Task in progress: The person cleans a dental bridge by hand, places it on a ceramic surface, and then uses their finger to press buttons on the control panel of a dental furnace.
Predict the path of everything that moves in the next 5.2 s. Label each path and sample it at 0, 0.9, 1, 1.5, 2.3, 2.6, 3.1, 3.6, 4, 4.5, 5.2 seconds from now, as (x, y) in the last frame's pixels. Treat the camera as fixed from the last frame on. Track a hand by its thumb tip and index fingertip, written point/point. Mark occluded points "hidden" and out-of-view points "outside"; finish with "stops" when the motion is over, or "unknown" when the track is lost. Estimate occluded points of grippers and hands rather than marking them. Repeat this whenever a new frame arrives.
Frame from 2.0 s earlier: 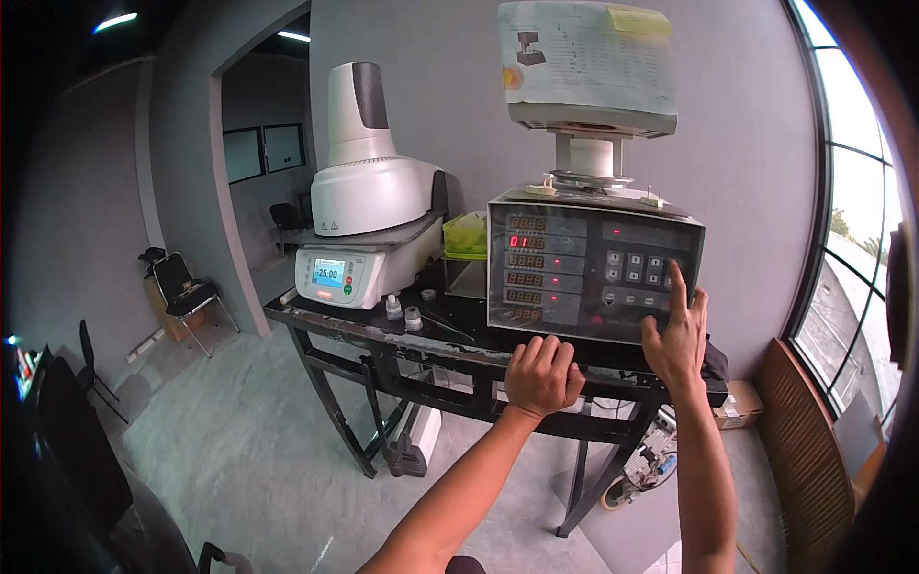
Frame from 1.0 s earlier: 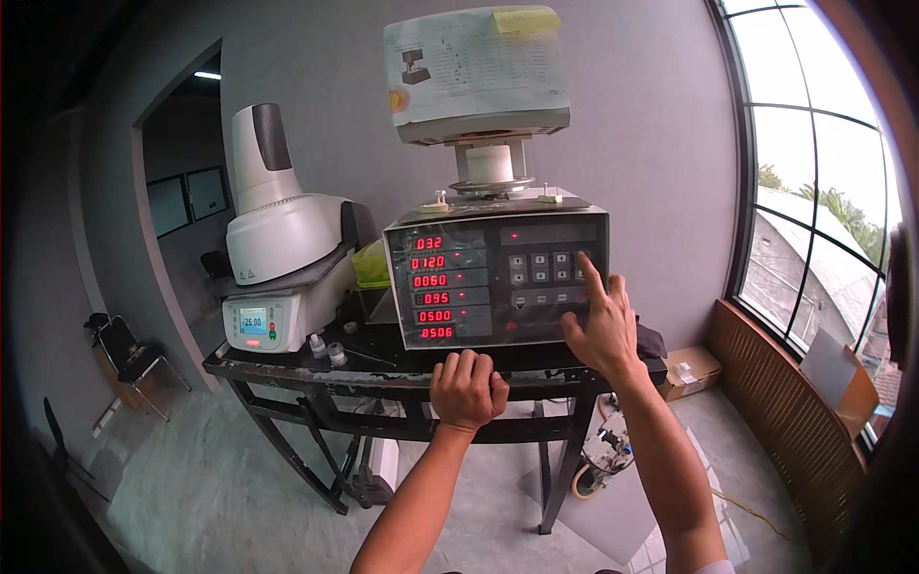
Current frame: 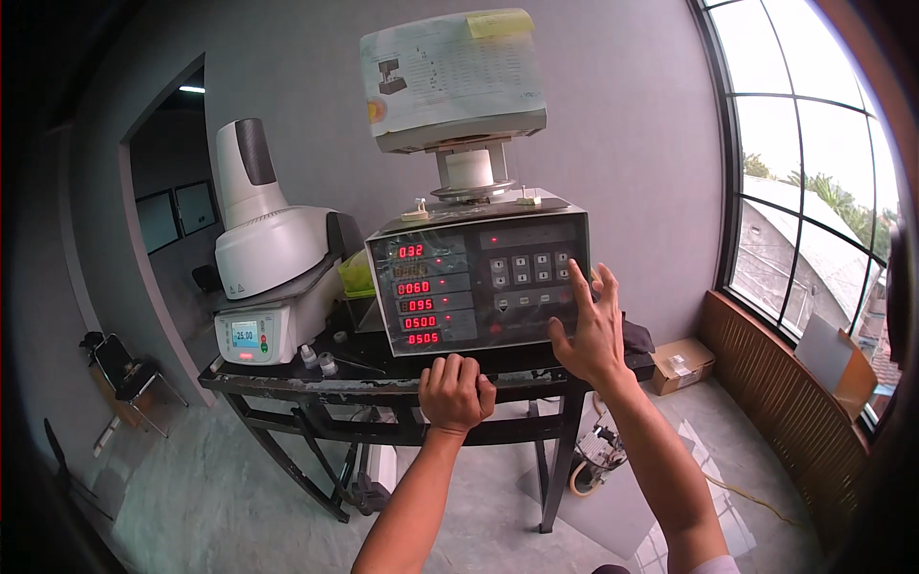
right hand: (559, 324)/(576, 259) (558, 324)/(569, 270) (541, 337)/(549, 286) (519, 353)/(520, 304) (514, 359)/(506, 309) (510, 357)/(505, 308) unknown

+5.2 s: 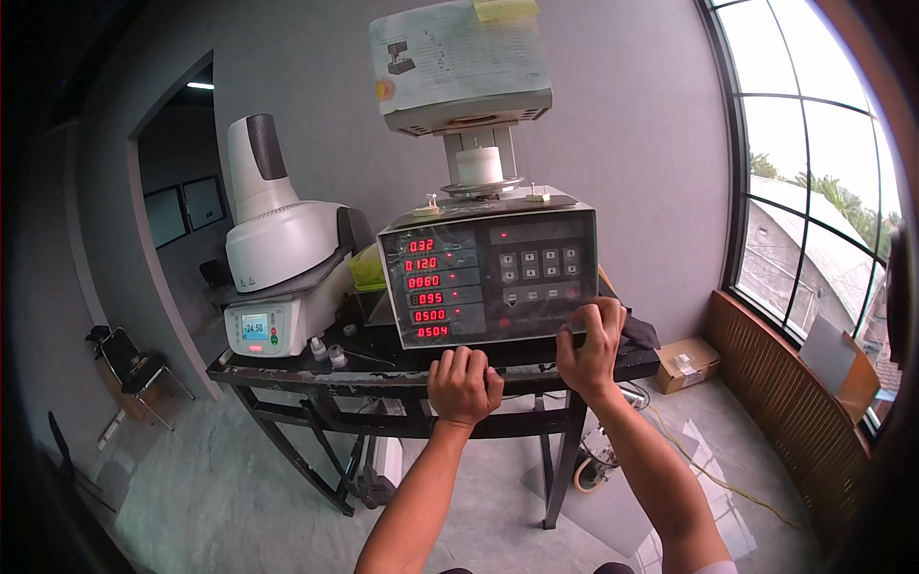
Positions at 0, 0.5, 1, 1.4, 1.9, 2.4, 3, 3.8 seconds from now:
left hand: (491, 366)/(480, 370) (489, 373)/(478, 378) (484, 413)/(471, 410) (477, 414)/(463, 412) (475, 416)/(460, 416) (485, 417)/(472, 410) (488, 486)/(483, 461) (258, 531)/(263, 532)
right hand: (567, 330)/(578, 321) (550, 349)/(561, 357) (528, 401)/(544, 402) (527, 400)/(547, 402) (521, 400)/(544, 403) (531, 398)/(548, 400) outside (365, 490)/(382, 500)

